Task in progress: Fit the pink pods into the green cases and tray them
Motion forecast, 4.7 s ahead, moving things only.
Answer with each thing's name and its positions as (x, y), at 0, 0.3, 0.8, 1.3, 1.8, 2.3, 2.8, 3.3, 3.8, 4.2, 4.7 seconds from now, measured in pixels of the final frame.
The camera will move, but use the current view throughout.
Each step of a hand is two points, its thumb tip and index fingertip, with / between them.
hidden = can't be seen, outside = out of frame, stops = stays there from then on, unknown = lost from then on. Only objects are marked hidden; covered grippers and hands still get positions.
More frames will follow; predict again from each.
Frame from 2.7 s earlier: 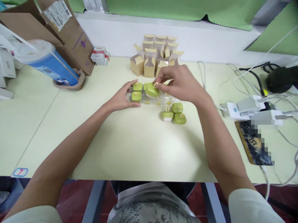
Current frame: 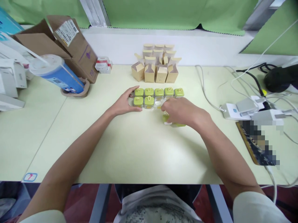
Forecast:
green case with loop: (167, 118) (166, 120) (161, 98) (161, 99) (160, 101) stops
green case with loop: (178, 112) (178, 112) (178, 112) (178, 112) (178, 112) (178, 112) (178, 112) (178, 112) (178, 112) (176, 96) (172, 98)
left hand: (144, 111)/(140, 86) (145, 111)/(139, 86) (145, 111)/(139, 84) (145, 111)/(139, 85) (144, 111)/(139, 84) (148, 112)/(146, 77) (152, 110)/(153, 80) (153, 111)/(153, 80) (150, 107)/(149, 70) (148, 108)/(150, 76) (148, 109)/(151, 80)
right hand: (173, 119)/(168, 118) (172, 122)/(167, 121) (163, 100)/(154, 96) (161, 101)/(154, 98) (162, 104)/(154, 97) (157, 102)/(154, 88) (158, 108)/(156, 92) (159, 107)/(156, 89) (186, 109)/(183, 114) (184, 92)/(181, 96) (179, 95)/(173, 99)

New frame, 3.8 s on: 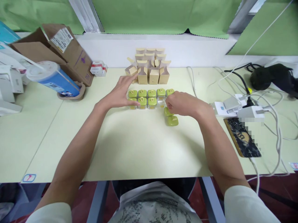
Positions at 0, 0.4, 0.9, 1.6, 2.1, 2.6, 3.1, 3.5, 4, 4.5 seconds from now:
green case with loop: (169, 111) (166, 96) (163, 99) (163, 100) stops
green case with loop: (172, 121) (172, 121) (172, 121) (172, 121) (172, 121) (172, 121) (172, 121) (172, 121) (172, 124) (185, 91)
left hand: (142, 107)/(140, 73) (141, 109)/(141, 78) (141, 110)/(143, 82) (138, 113)/(139, 84) (138, 113)/(140, 85) (136, 112)/(139, 83) (137, 110)/(139, 85) (137, 110)/(139, 86) (138, 111)/(139, 86) (133, 96)/(132, 79)
right hand: (176, 108)/(173, 113) (173, 93)/(170, 96) (169, 95)/(164, 99) (164, 102)/(161, 100) (167, 105)/(164, 100) (163, 103)/(160, 97) (162, 103)/(159, 94) (160, 107)/(155, 89) (171, 127)/(166, 115) (181, 100)/(175, 93)

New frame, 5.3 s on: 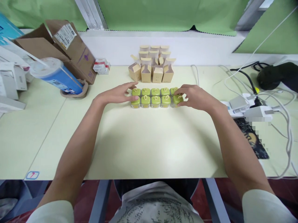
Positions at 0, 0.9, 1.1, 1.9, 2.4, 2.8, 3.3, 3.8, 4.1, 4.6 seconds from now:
left hand: (140, 98)/(139, 83) (137, 108)/(140, 84) (137, 108)/(139, 84) (145, 110)/(145, 82) (147, 113)/(146, 84) (127, 84)/(135, 78) (132, 84)/(138, 86) (134, 86)/(136, 88) (136, 94)/(136, 93) (140, 93)/(139, 93)
right hand: (178, 104)/(173, 97) (173, 103)/(170, 90) (173, 103)/(170, 89) (159, 109)/(158, 89) (162, 111)/(158, 90) (185, 82)/(178, 75) (182, 84)/(170, 84) (180, 85)/(172, 88) (175, 92)/(174, 92) (174, 91)/(171, 91)

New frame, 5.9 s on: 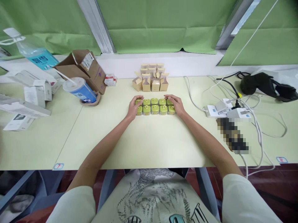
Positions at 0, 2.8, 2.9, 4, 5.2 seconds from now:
blue drink cup with straw and holder: (81, 90) hidden (152, 195) (154, 192) hidden
right hand: (167, 97)/(164, 97) (175, 153)/(171, 152) stops

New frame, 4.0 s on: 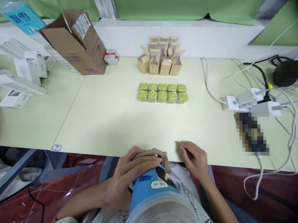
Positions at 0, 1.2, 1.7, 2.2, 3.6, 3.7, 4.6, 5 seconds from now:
green case with loop: (143, 86) (143, 86) (143, 86) (143, 86) (143, 86) (143, 86) (142, 84) (139, 79)
blue drink cup with straw and holder: (156, 195) hidden (72, 60) (73, 64) stops
right hand: (180, 146)/(175, 143) (181, 146)/(175, 143) (181, 146)/(175, 142) (181, 144)/(175, 143) (139, 81)/(140, 74) (139, 81)/(140, 74) (139, 81)/(139, 81) (140, 76)/(138, 77)

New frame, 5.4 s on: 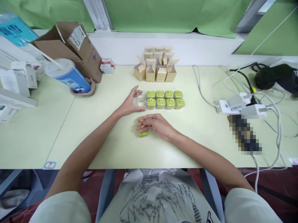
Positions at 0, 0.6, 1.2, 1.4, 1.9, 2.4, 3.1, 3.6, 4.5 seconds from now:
green case with loop: (151, 103) (151, 103) (151, 103) (151, 103) (151, 103) (151, 103) (151, 103) (151, 102) (153, 137)
green case with loop: (151, 94) (151, 94) (151, 94) (151, 94) (151, 94) (151, 94) (150, 94) (151, 90) (152, 125)
left hand: (146, 111)/(139, 85) (145, 113)/(139, 84) (141, 112)/(135, 82) (142, 112)/(136, 82) (143, 112)/(137, 82) (144, 112)/(138, 83) (151, 111)/(150, 82) (151, 111)/(150, 85) (153, 117)/(153, 84)
right hand: (140, 123)/(139, 122) (152, 106)/(148, 101) (153, 91)/(153, 85) (154, 89)/(153, 85) (149, 94)/(150, 87) (149, 94)/(151, 86) (149, 92)/(147, 91) (154, 93)/(152, 93) (161, 122)/(156, 115)

